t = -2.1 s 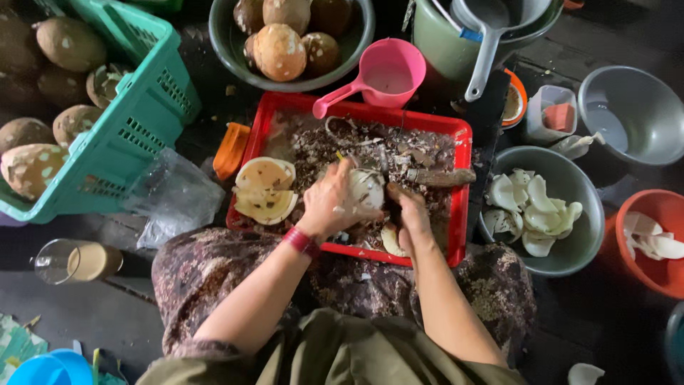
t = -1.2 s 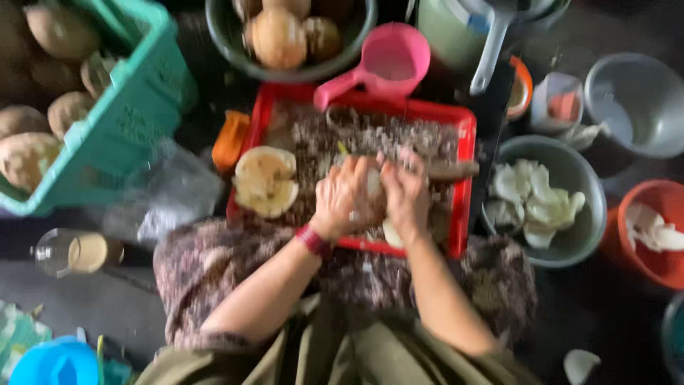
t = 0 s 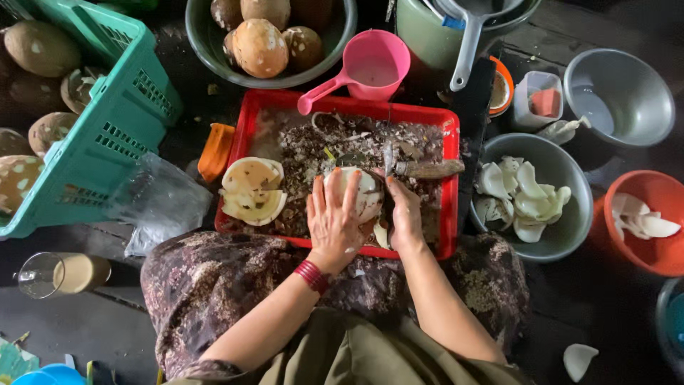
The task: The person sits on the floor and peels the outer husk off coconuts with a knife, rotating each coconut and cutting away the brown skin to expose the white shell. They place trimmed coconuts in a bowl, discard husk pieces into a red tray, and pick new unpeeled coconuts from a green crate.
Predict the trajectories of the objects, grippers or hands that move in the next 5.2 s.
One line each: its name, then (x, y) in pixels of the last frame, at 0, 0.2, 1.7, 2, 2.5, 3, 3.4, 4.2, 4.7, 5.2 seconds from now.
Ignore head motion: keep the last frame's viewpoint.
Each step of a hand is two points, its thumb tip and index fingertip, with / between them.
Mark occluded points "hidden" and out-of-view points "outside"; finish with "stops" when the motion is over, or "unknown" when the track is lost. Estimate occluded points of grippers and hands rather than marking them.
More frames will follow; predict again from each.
peeled white coconut: (358, 195) (352, 193) (350, 196) (351, 197) (353, 198) (349, 198) (357, 196) (345, 199) (353, 196) (346, 202)
small metal peeler: (388, 163) (380, 165) (386, 155) (359, 167) (370, 162) (359, 165) (386, 164) (347, 168) (379, 169) (344, 165)
right hand: (391, 180)/(378, 174) (383, 174)/(374, 174) (389, 163)/(375, 160) (373, 181)/(367, 169) (363, 177)/(362, 175) (369, 176)/(367, 173) (390, 179)/(379, 176) (372, 178)/(371, 174) (387, 180)/(376, 181) (371, 175)/(373, 172)

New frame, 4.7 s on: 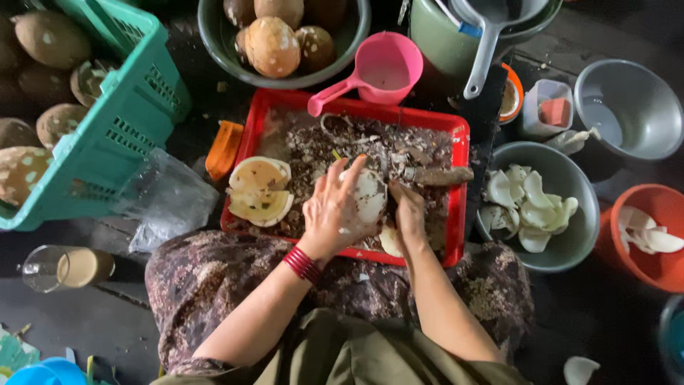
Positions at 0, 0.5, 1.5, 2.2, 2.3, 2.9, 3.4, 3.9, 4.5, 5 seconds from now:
small metal peeler: (387, 173) (353, 168) (383, 165) (385, 167) (392, 165) (386, 165) (367, 171) (358, 171) (391, 164) (376, 162)
left hand: (371, 227)/(361, 161) (370, 223)/(361, 165) (372, 221)/(367, 166) (375, 234)/(356, 170) (367, 238)/(356, 171) (361, 238)/(359, 173) (368, 224)/(354, 175) (366, 220)/(359, 170) (368, 230)/(354, 162) (367, 228)/(353, 171)
right hand: (395, 185)/(383, 186) (379, 179)/(382, 176) (386, 176)/(385, 175) (396, 181)/(384, 177) (401, 177)/(388, 175) (391, 178)/(377, 175) (374, 181)/(372, 173) (374, 189)/(374, 184) (396, 168)/(384, 168) (379, 174)/(371, 170)

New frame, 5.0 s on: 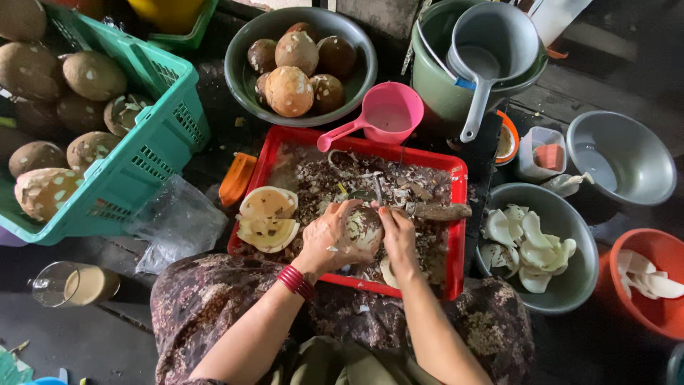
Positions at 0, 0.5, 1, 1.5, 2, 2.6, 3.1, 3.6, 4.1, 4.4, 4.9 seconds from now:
small metal peeler: (378, 196) (391, 200) (348, 218) (381, 206) (372, 197) (349, 213) (386, 209) (364, 208) (371, 197) (398, 198) (361, 204)
left hand: (368, 259)/(356, 204) (367, 265)/(363, 205) (370, 245)/(367, 204) (371, 262)/(359, 197) (364, 264)/(359, 209) (369, 256)/(361, 201) (370, 259)/(359, 202) (368, 252)/(362, 202) (362, 265)/(368, 206) (369, 263)/(368, 201) (371, 248)/(359, 206)
right hand: (381, 207)/(373, 203) (392, 216)/(381, 214) (374, 228)/(376, 222) (385, 219)/(377, 216) (375, 208)/(363, 207) (373, 220)/(375, 218) (380, 225)/(377, 218) (369, 224)/(370, 220) (372, 213)/(365, 213) (393, 211)/(382, 211) (375, 217)/(374, 210)

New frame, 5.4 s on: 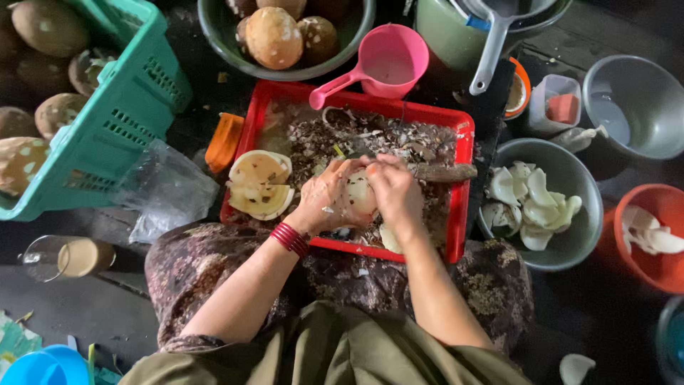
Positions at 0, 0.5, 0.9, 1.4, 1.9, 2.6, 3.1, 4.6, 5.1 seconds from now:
small metal peeler: (369, 157) (389, 156) (380, 160) (374, 166) (380, 156) (378, 151) (383, 164) (359, 161) (371, 169)
left hand: (371, 215)/(363, 169) (374, 215)/(364, 158) (374, 212)/(365, 156) (372, 215)/(370, 165) (367, 224)/(371, 167) (365, 225)/(366, 168) (366, 224)/(365, 166) (362, 205)/(367, 158) (371, 207)/(359, 154)
right hand: (370, 177)/(368, 174) (390, 179)/(378, 175) (378, 176)/(375, 165) (382, 177)/(379, 168) (379, 169)/(377, 164) (377, 169)/(368, 163) (385, 177)/(380, 175) (380, 183)/(378, 184) (379, 186)/(378, 175)

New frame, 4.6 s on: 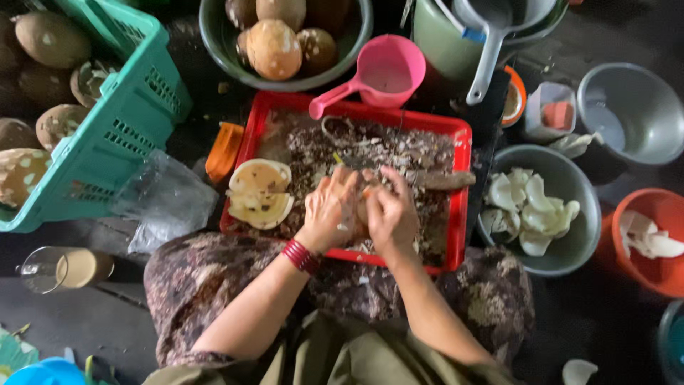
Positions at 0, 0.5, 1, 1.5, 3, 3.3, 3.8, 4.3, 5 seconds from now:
peeled white coconut: (356, 210) (354, 200) (355, 202) (361, 204) (355, 203) (363, 204) stops
small metal peeler: (358, 169) (370, 177) (369, 169) (377, 172) (372, 179) (391, 170) (397, 164) (395, 166) (394, 174)
left hand: (362, 213)/(366, 166) (371, 215)/(358, 162) (365, 221)/(360, 174) (355, 211)/(366, 176) (374, 224)/(366, 172) (370, 232)/(367, 175) (374, 231)/(365, 162) (373, 238)/(365, 172) (375, 214)/(370, 173)
right hand: (379, 191)/(377, 192) (379, 193)/(377, 183) (373, 183)/(369, 180) (381, 180)/(374, 178) (387, 195)/(383, 184) (396, 181)/(383, 181) (403, 177)/(388, 171) (397, 182)/(386, 175) (383, 193)/(380, 185)

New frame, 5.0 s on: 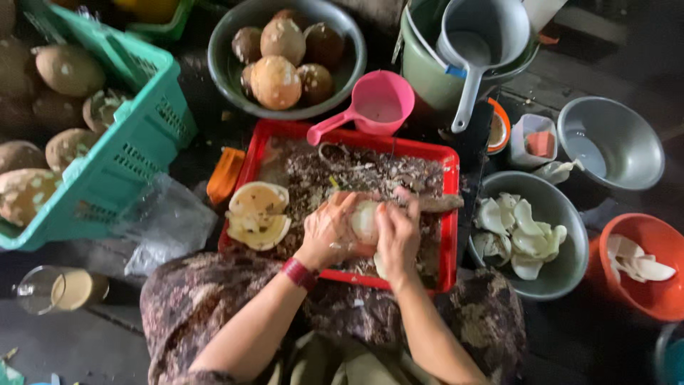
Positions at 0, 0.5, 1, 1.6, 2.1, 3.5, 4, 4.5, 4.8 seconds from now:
peeled white coconut: (361, 224) (356, 227) (358, 226) (320, 200) (284, 186) (312, 192) (314, 196) (290, 182) (306, 193)
small metal peeler: (387, 197) (373, 201) (403, 203) hidden hidden hidden hidden hidden hidden
large wooden-handled knife: (419, 203) (419, 203) (419, 203) (419, 203) (405, 203) (323, 209) (341, 226) (330, 222) (446, 245)
left hand: (370, 235)/(365, 196) (371, 245)/(365, 197) (363, 258)/(365, 199) (279, 188)/(334, 181) (238, 190)/(281, 171) (278, 182)/(314, 176) (282, 189)/(303, 181) (257, 186)/(300, 171) (286, 207)/(304, 175)
right hand: (377, 215)/(374, 208) (379, 212)/(375, 213) (398, 211)/(404, 204) (380, 218)/(373, 195) (418, 211)/(412, 206) (329, 247)/(337, 234) (335, 232)/(354, 217) (337, 247)/(342, 245) (396, 267)/(395, 251)

